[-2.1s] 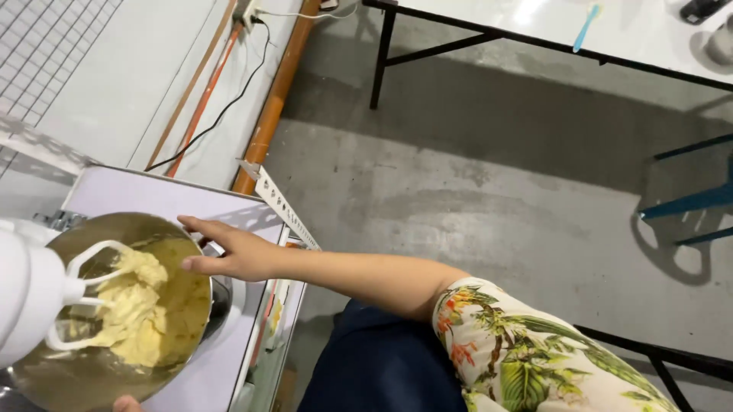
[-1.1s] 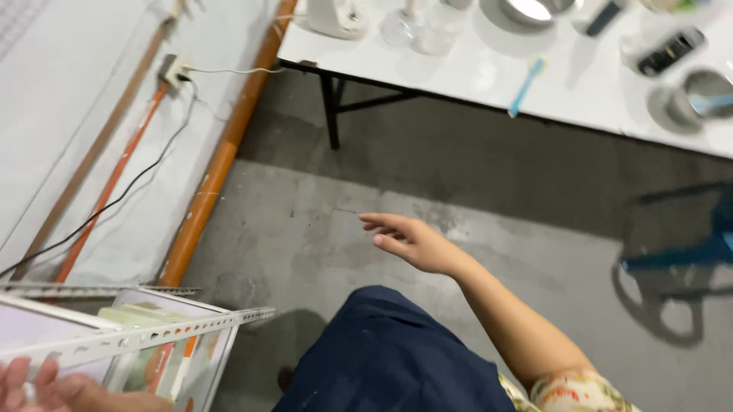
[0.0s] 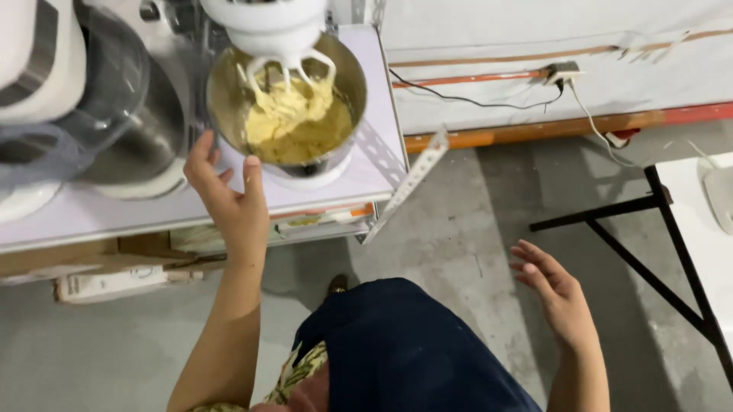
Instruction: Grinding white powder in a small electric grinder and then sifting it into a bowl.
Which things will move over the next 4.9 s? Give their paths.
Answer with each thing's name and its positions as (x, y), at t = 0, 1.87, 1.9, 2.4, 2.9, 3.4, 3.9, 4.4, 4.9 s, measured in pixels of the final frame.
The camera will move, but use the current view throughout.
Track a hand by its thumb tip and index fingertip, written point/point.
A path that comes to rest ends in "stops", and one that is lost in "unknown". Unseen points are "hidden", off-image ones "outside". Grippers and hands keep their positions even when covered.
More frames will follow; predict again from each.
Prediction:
grinder blade with white shaft: outside outside outside outside outside outside outside outside (732, 215)
right hand: (529, 266)/(522, 243) (537, 282)/(531, 264) (545, 284)/(538, 267) (729, 312)/outside outside outside (703, 180)/(711, 154) outside outside

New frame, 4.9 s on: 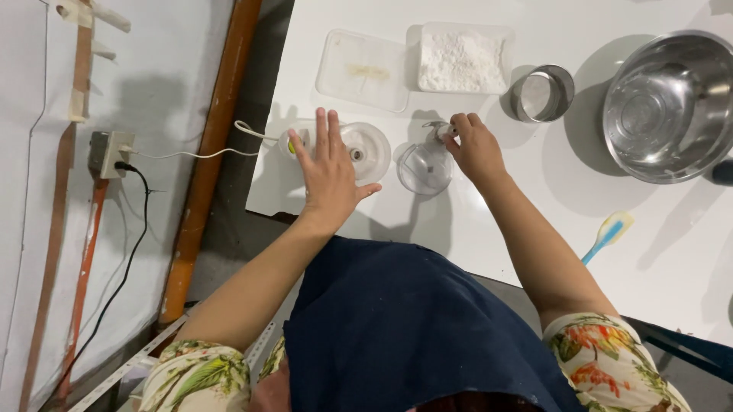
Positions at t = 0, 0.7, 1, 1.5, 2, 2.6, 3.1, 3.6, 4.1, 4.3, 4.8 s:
grinder blade with white shaft: (442, 132) (484, 127) (488, 123) (486, 123) (432, 153) (354, 163) (366, 162) stops
rectangular plastic tub of white powder: (463, 59) (463, 59) (463, 59) (463, 59) (463, 59) (463, 59) (460, 61) (462, 58) (428, 75) (402, 85) (349, 83)
blue-handled spatula: (600, 243) (600, 243) (600, 243) (600, 243) (600, 243) (600, 243) (600, 243) (600, 243) (600, 243) (600, 243) (600, 220)
left hand: (376, 191)/(335, 139) (378, 186)/(358, 119) (382, 182)/(355, 116) (374, 185)/(365, 114) (351, 198)/(371, 114) (346, 214)/(322, 121) (331, 194)/(318, 129) (333, 187)/(318, 123) (363, 88)/(350, 79) (349, 71)/(341, 78) (296, 33)/(287, 36)
right hand: (447, 139)/(455, 125) (498, 125)/(513, 122) (508, 117)/(520, 118) (504, 120)/(514, 121) (454, 148)/(464, 138) (365, 175)/(363, 161) (493, 96)/(494, 97) (508, 84)/(506, 88) (500, 91)/(496, 92) (483, 111)/(476, 109) (581, 224)/(607, 217)

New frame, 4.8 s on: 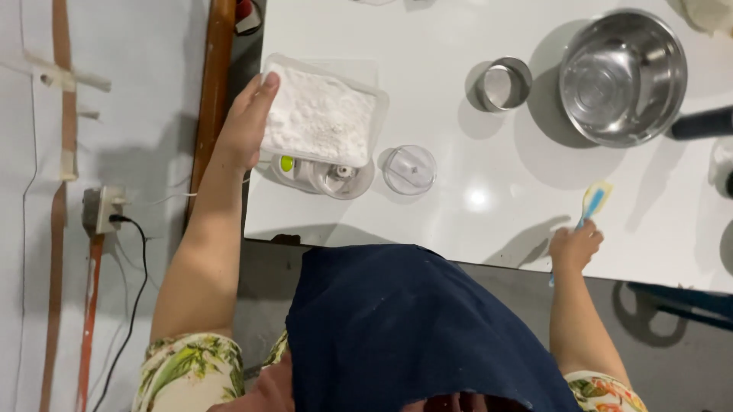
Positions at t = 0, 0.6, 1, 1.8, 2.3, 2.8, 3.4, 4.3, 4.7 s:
rectangular plastic tub of white powder: (321, 113) (323, 108) (330, 108) (332, 106) (343, 104) (341, 111) (341, 110) (344, 114) (345, 116)
blue-handled spatula: (582, 223) (574, 234) (440, 174) (372, 144) (387, 163) (389, 177) (390, 175) (388, 176) (407, 168)
left hand: (268, 73)/(263, 75) (290, 62)/(298, 60) (310, 59)/(312, 53) (323, 54)/(333, 49) (339, 55)/(345, 52) (341, 63)/(340, 70) (337, 64)/(336, 71) (336, 71)/(337, 59) (337, 75)/(338, 60)
right hand: (564, 229)/(589, 220) (561, 241)/(560, 240) (474, 191)/(467, 161) (429, 166)/(403, 139) (436, 185)/(411, 158) (438, 199)/(411, 171) (443, 199)/(415, 170) (433, 188)/(413, 170) (450, 184)/(434, 163)

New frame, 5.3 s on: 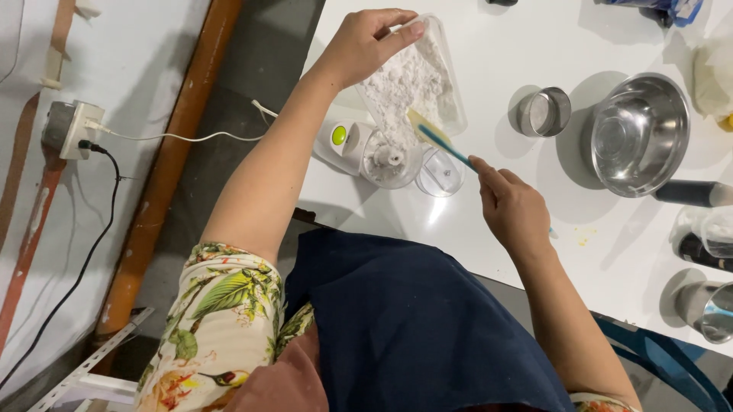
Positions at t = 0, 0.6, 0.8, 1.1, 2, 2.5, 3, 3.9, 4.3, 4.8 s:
rectangular plastic tub of white powder: (410, 80) (411, 80) (413, 80) (411, 76) (418, 73) (418, 75) (414, 74) (436, 70) (480, 66) (484, 65)
blue-handled spatula: (462, 158) (458, 151) (449, 141) (453, 150) (472, 147) (477, 146) (463, 152) (538, 194) (579, 194) (556, 180)
left hand: (422, 32)/(416, 22) (420, 31)/(415, 16) (420, 28)/(414, 13) (421, 30)/(412, 12) (424, 21)/(416, 7) (419, 24)/(413, 10) (416, 27)/(407, 11) (394, 24)/(391, 44) (467, 11)/(445, 27) outside
right hand: (485, 183)/(473, 159) (486, 178)/(470, 151) (480, 167)/(461, 140) (490, 174)/(468, 151) (491, 166)/(477, 148) (496, 172)/(481, 150) (485, 173)/(469, 155) (518, 216)/(509, 199) (537, 217)/(543, 209) (512, 208)/(532, 191)

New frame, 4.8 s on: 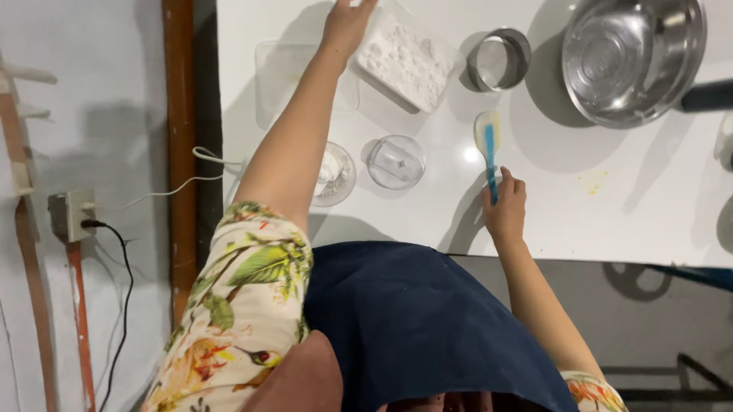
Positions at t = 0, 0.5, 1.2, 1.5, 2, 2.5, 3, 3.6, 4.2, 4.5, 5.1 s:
clear round grinder lid: (396, 161) (389, 175) (319, 208) (321, 205) (329, 201) (334, 197) (334, 202) (336, 196) (341, 191) (345, 189) (338, 183)
rectangular plastic tub of white powder: (404, 58) (423, 99) stops
blue-handled spatula: (490, 166) (459, 226) stops
left hand: outside (235, 56)/(246, 50) (305, 218)/(267, 171) (327, 232)/(289, 168) (329, 232)/(293, 165) (328, 231)/(294, 165) (331, 230)/(299, 162) (327, 217)/(295, 159) (285, 181)/(275, 167) (294, 171)/(282, 155) (286, 167)/(277, 154)
right hand: (483, 191)/(501, 169) (391, 185)/(392, 150) (341, 224)/(298, 188) (352, 222)/(300, 201) (365, 219)/(320, 218) (343, 212)/(350, 164) (368, 206)/(331, 192) (339, 210)/(329, 185) (351, 214)/(352, 170) (355, 211)/(363, 163) (338, 196)/(341, 155)

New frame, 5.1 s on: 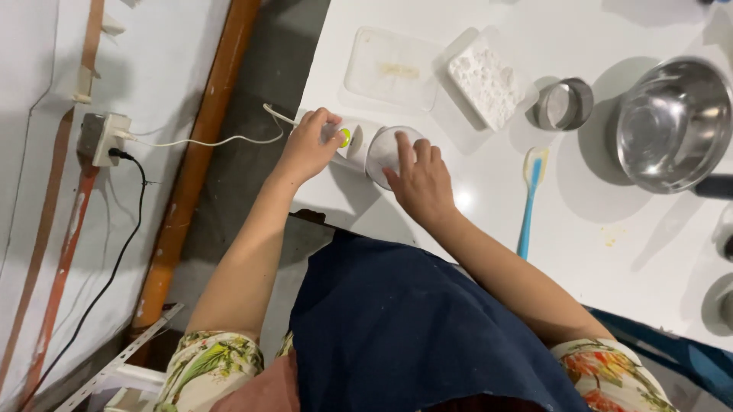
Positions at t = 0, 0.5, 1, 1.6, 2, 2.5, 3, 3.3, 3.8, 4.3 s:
clear plastic grinder cup: (393, 158) (383, 156) (382, 143) (386, 145) (387, 150) (388, 154) (394, 168) (399, 167) (384, 161) (384, 161)
clear round grinder lid: (396, 157) (385, 153) (384, 139) (386, 145) (391, 144) (393, 143) (396, 183) (394, 180) (387, 175) (381, 159)
left hand: (342, 137)/(335, 123) (374, 185)/(379, 126) (371, 179)/(373, 109) (375, 174)/(375, 106) (382, 203)/(370, 153) (385, 207)/(358, 169) (391, 212)/(355, 170) (399, 208)/(363, 157) (356, 179)/(341, 142) (338, 138)/(332, 117)
right hand: (389, 173)/(404, 131) (393, 183)/(392, 123) (382, 167)/(388, 101) (413, 149)/(361, 122) (389, 151)/(423, 100) (387, 138)/(421, 70) (407, 199)/(378, 150) (412, 202)/(378, 156) (375, 184)/(385, 140) (367, 179)/(381, 113)

